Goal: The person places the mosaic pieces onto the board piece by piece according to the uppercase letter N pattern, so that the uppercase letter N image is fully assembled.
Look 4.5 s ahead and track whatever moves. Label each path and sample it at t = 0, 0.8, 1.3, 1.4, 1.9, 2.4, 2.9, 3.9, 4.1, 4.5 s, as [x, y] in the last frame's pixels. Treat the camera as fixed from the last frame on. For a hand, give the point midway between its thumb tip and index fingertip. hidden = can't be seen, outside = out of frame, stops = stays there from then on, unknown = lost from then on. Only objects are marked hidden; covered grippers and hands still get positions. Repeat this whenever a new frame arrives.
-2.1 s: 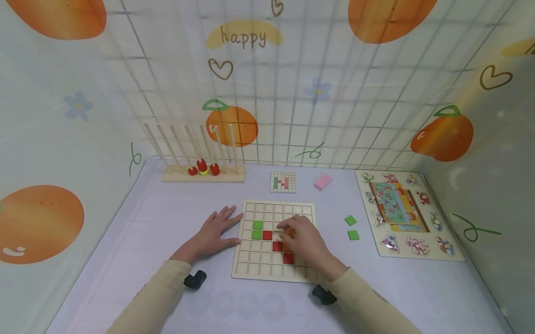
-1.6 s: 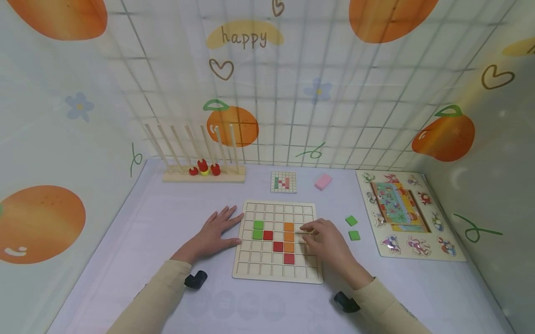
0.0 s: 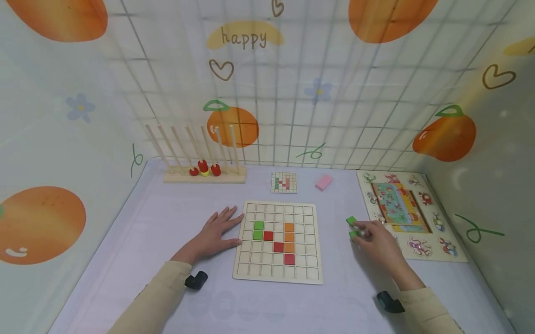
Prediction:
green square mosaic tile: [354, 234] [334, 238] [332, 239] [332, 239] [332, 240] [329, 238] [321, 237] [289, 238] [280, 239] [268, 242]
right hand: [351, 231] [330, 238] [329, 239] [329, 239] [331, 239] [329, 236] [320, 235] [288, 237] [280, 238] [268, 240]

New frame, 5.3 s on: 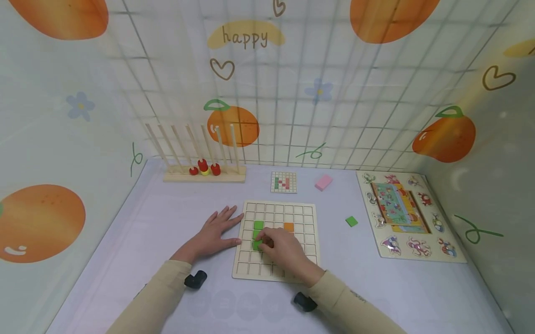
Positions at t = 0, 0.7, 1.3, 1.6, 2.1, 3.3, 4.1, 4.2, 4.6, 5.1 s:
green square mosaic tile: [352, 221] [352, 221] [352, 221] [352, 221] [352, 221] [352, 222] [342, 225] [338, 228] [332, 233] [331, 233]
right hand: [255, 244] [254, 244] [262, 243] [271, 241] [291, 238] [345, 222] [339, 225] [335, 228] [330, 233] [330, 234]

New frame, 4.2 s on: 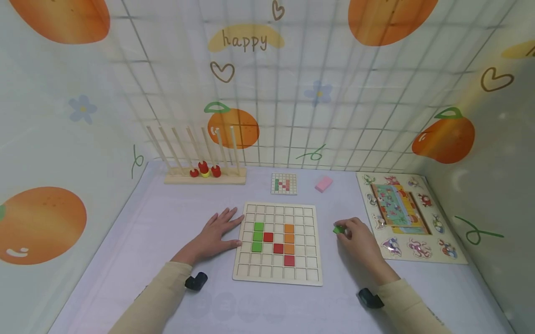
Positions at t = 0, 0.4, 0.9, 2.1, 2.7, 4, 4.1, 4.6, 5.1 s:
green square mosaic tile: [338, 229] [332, 234] [331, 235] [327, 236] [314, 241] [276, 255] [273, 256] [260, 258] [254, 259]
right hand: [335, 229] [330, 234] [330, 235] [327, 233] [314, 239] [276, 253] [273, 254] [258, 255] [253, 257]

